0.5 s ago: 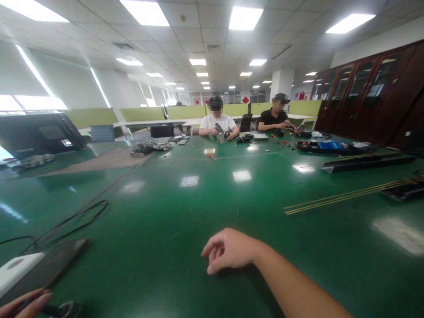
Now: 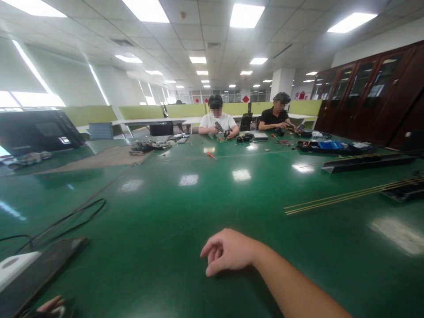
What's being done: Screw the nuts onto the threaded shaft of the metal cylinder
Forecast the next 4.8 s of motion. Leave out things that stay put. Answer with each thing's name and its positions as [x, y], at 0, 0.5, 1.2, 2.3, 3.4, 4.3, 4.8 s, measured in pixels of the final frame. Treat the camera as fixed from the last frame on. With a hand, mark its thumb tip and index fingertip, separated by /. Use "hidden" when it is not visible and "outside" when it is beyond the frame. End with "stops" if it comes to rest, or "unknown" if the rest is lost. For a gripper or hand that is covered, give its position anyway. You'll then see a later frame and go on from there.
metal cylinder with threaded shaft: hidden hidden [203, 227] [209, 234] stops
right hand: [206, 286]/[201, 262] [210, 272]/[206, 254] [220, 237]/[217, 219] [219, 239]/[215, 235] [218, 238]/[217, 237] [219, 238]/[219, 238] [221, 238]/[220, 236]

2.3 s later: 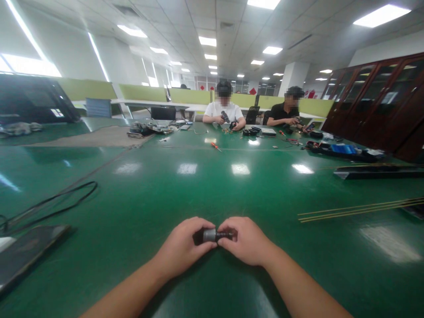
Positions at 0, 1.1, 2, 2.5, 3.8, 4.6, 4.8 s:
right hand: [222, 243]/[218, 237] [221, 241]/[219, 239] [222, 242]/[222, 241] [224, 241]/[224, 239] [226, 240]/[226, 238] stops

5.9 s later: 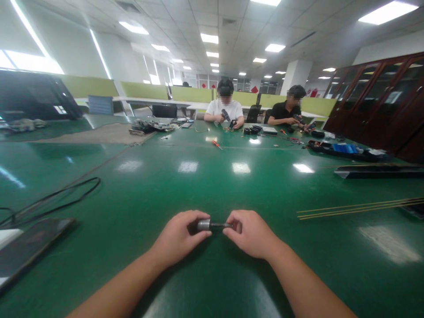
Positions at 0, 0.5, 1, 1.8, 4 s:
right hand: [227, 233]/[228, 232] [227, 231]/[229, 232] [227, 231]/[229, 232] [228, 231]/[229, 230] [220, 238]/[221, 235]

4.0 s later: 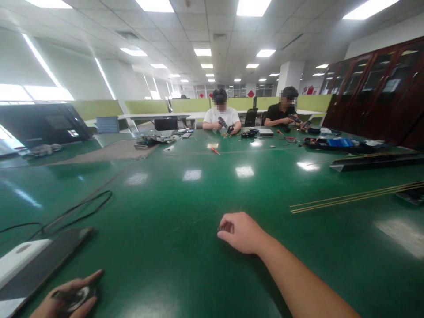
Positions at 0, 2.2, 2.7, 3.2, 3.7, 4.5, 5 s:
right hand: [219, 235]/[221, 232] [209, 258]/[208, 248] [209, 258]/[208, 248] [209, 258]/[208, 247] [217, 240]/[214, 230] [225, 234]/[219, 222] [220, 236]/[216, 231]

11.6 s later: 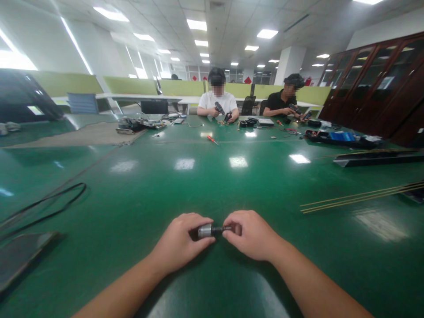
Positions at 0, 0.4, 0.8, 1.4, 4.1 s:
right hand: [227, 235]/[225, 234] [227, 234]/[226, 233] [229, 233]/[227, 232] [231, 230]/[230, 228] [220, 317]/[201, 274]

